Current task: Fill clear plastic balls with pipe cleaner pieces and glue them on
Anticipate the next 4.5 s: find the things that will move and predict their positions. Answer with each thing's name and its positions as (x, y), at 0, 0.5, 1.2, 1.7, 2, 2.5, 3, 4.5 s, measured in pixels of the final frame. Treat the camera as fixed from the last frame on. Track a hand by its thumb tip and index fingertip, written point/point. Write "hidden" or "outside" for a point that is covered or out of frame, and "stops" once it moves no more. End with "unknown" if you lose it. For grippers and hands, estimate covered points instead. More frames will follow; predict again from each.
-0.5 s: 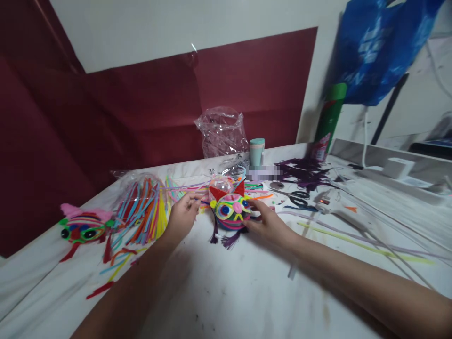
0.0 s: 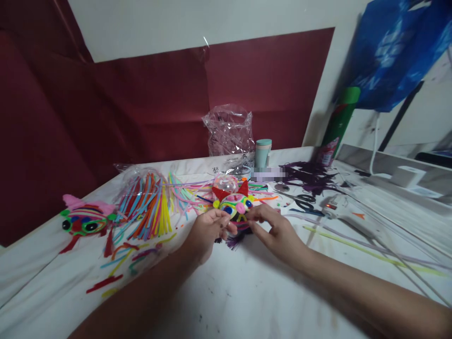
pipe cleaner lion head ball with red ears: (234, 208) (234, 208) (234, 208) (236, 211) (243, 212) stops
white hot glue gun: (348, 210) (348, 210) (331, 220) (316, 228) (306, 233) (296, 245) stops
left hand: (234, 217)/(229, 220) (234, 221)/(230, 219) (213, 205)/(213, 210) (230, 222)/(233, 227) (239, 231)/(241, 235) (240, 233)/(240, 238) stops
right hand: (251, 222)/(247, 222) (261, 234)/(256, 235) unknown

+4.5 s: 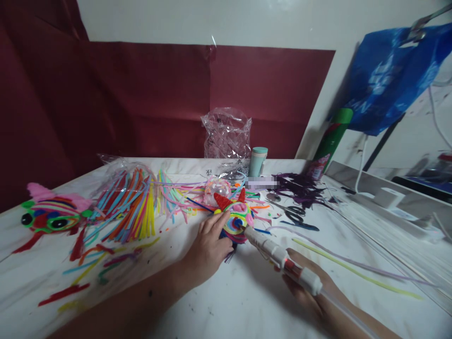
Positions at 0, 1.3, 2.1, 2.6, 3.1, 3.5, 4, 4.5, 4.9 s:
pipe cleaner lion head ball with red ears: (237, 221) (236, 222) (235, 221) (231, 222) (232, 223) (232, 223) (233, 223) (226, 224) (228, 220)
white hot glue gun: (285, 260) (342, 209) (336, 229) stops
left hand: (230, 243)/(227, 249) (228, 243)/(228, 247) (220, 232)/(221, 237) (222, 228)/(221, 231) (224, 229)/(223, 234) (222, 228)/(224, 233) (221, 228)/(225, 227) (205, 214)/(202, 208) (214, 215)/(215, 212)
right hand: (280, 269)/(279, 276) (337, 218)/(337, 226) (245, 233)/(241, 202) (233, 240)/(234, 206) (233, 242)/(235, 207) (234, 241)/(235, 207) (233, 242)/(236, 207) (233, 237)/(237, 209) (234, 233)/(239, 210)

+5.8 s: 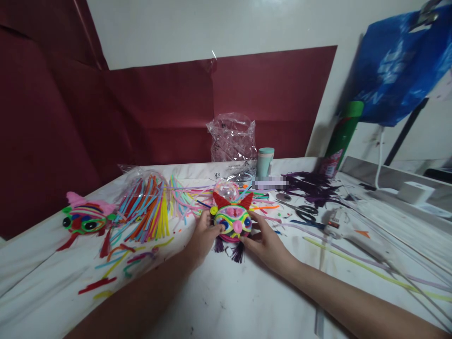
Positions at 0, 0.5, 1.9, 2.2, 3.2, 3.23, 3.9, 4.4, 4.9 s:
left hand: (224, 226)/(220, 216) (224, 226)/(220, 217) (226, 225)/(222, 216) (228, 226)/(219, 206) (236, 238)/(223, 211) (236, 238)/(223, 212) (234, 231)/(223, 210) (229, 224)/(224, 210) (232, 231)/(225, 209)
right hand: (242, 236)/(245, 214) (243, 238)/(244, 214) (244, 237)/(245, 214) (245, 231)/(249, 210) (249, 227)/(255, 226) (249, 228)/(255, 226) (247, 231)/(249, 220) stops

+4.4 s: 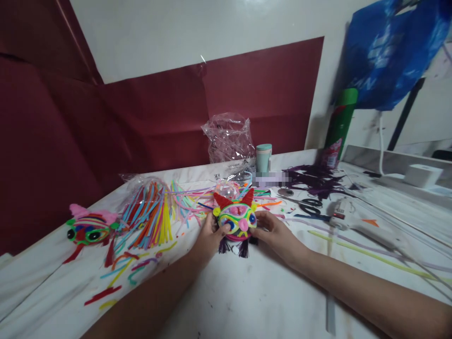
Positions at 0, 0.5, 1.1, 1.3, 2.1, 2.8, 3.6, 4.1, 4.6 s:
pipe cleaner lion head ball with red ears: (236, 221) (235, 220) (232, 221) (230, 219) (251, 205) (257, 205) (272, 186) (258, 202) (247, 223)
left hand: (230, 223)/(225, 210) (233, 230)/(225, 209) (225, 224)/(224, 205) (219, 221)/(226, 206) (234, 229)/(230, 205) (248, 239)/(248, 236) (224, 235)/(225, 232) unknown
right hand: (248, 227)/(251, 219) (250, 229)/(251, 217) (263, 214)/(261, 207) (255, 220)/(254, 203) (270, 208)/(254, 202) (285, 206)/(255, 197) (294, 183)/(275, 177) (275, 201)/(261, 196) (264, 230)/(252, 206)

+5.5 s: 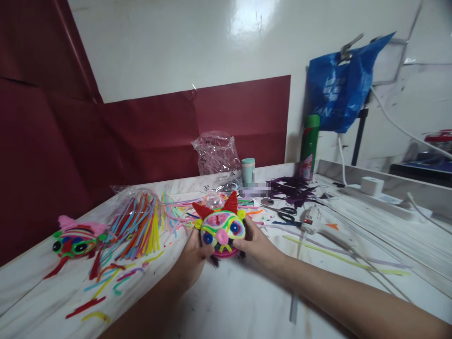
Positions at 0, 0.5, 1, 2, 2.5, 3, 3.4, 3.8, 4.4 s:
pipe cleaner lion head ball with red ears: (222, 233) (222, 232) (221, 231) (213, 231) (212, 228) (211, 229) (219, 231) (223, 228) (225, 222)
left hand: (215, 244)/(212, 214) (221, 251)/(215, 220) (220, 249)/(212, 222) (212, 238)/(209, 220) (212, 235)/(206, 217) (210, 234)/(207, 217) (210, 235)/(213, 221) (215, 237)/(214, 222) (214, 234)/(216, 224)

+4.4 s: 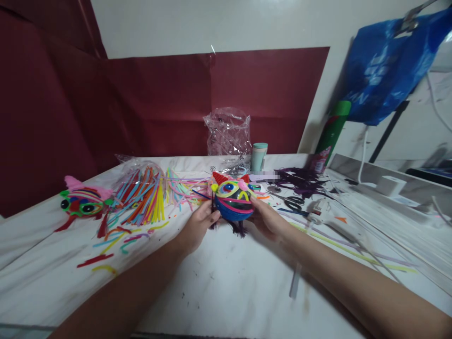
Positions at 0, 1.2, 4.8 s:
pipe cleaner lion head ball with red ears: (234, 201) (240, 200) (43, 236)
left hand: (221, 211)/(223, 202) (226, 219)/(221, 214) (170, 239)/(177, 238)
right hand: (249, 195)/(239, 200) (248, 206)/(246, 191) unknown

